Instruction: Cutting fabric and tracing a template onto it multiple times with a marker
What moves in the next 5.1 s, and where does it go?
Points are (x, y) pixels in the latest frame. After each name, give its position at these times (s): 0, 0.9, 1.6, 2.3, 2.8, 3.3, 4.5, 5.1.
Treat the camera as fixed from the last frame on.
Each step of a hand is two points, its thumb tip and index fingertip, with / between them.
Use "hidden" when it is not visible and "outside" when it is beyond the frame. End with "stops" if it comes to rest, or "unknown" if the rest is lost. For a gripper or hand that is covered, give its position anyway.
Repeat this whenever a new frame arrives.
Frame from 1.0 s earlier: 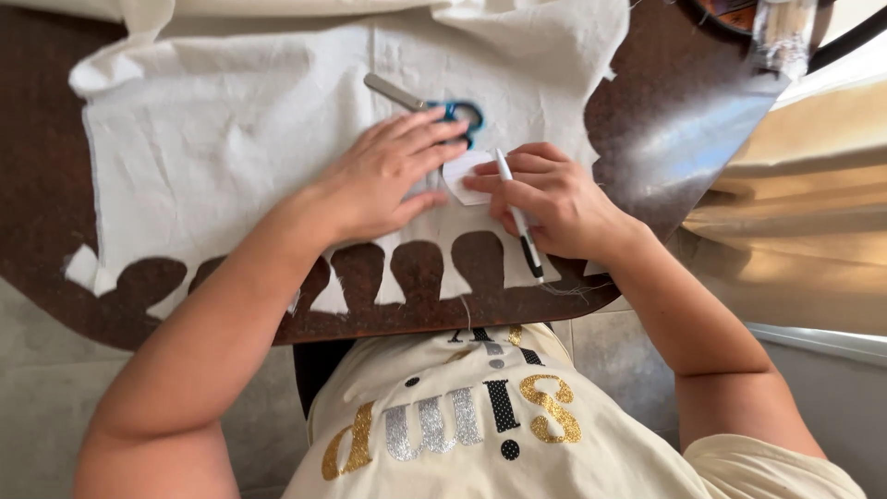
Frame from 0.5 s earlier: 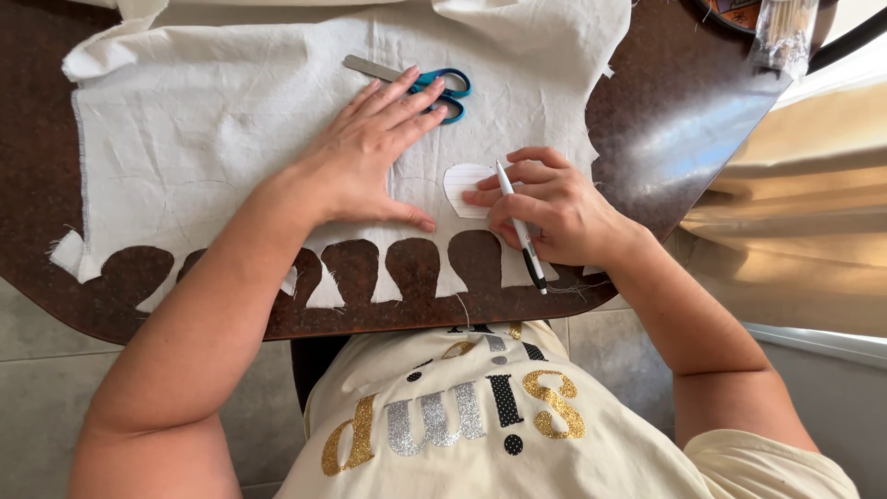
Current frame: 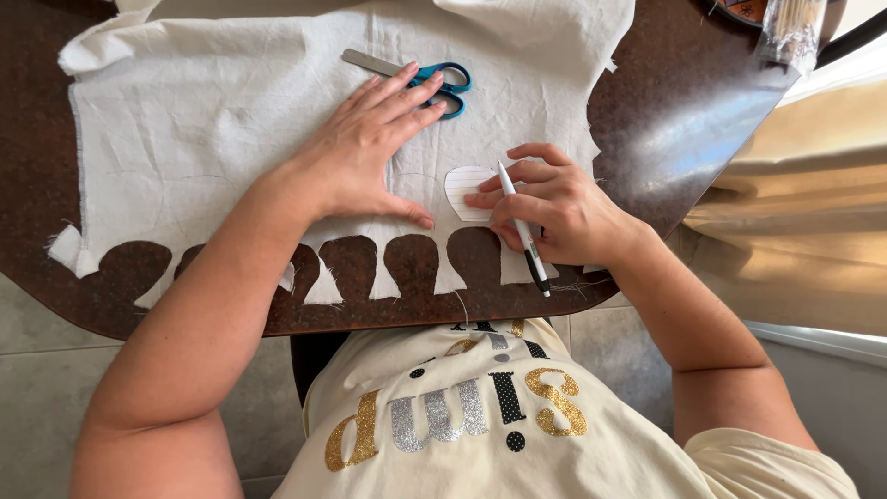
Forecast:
white and black marker pen: (523, 229) (641, 91) (512, 141) (505, 166) (504, 157) (507, 149) (505, 139) (512, 134)
left hand: (432, 233)/(448, 102) (468, 211)/(433, 235) (521, 300)/(490, 240) (527, 291)/(491, 241) (527, 289)/(488, 240) (528, 288)/(488, 243) (519, 263)/(484, 217) (520, 259)/(481, 205)
right hand: (504, 214)/(500, 224) (607, 104)/(562, 121) (475, 186)/(475, 182) (464, 196)/(466, 193) (462, 185)/(463, 184) (459, 179)/(460, 176) (465, 162)/(465, 156) (470, 156)/(472, 147)

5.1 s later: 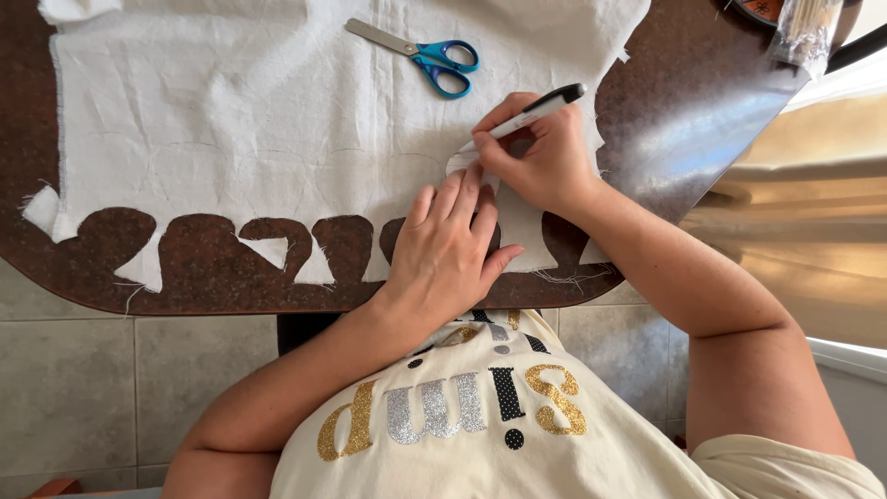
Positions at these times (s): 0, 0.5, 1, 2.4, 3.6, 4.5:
white and black marker pen: (523, 118) (553, 111) (552, 126) (569, 158) (570, 190) (589, 202)
small white paper template: (473, 176) (474, 177) (474, 177) (473, 179) (474, 177) (522, 172)
left hand: (522, 248)/(485, 190) (523, 249)/(491, 182) (524, 250)/(498, 177) (470, 209)/(493, 183) (473, 208)/(495, 184) (413, 204)/(413, 150)
right hand: (478, 139)/(480, 129) (508, 126)/(502, 135) (507, 135)/(506, 139) (525, 158)/(528, 147) (517, 202)/(519, 193) (563, 197)/(537, 183)

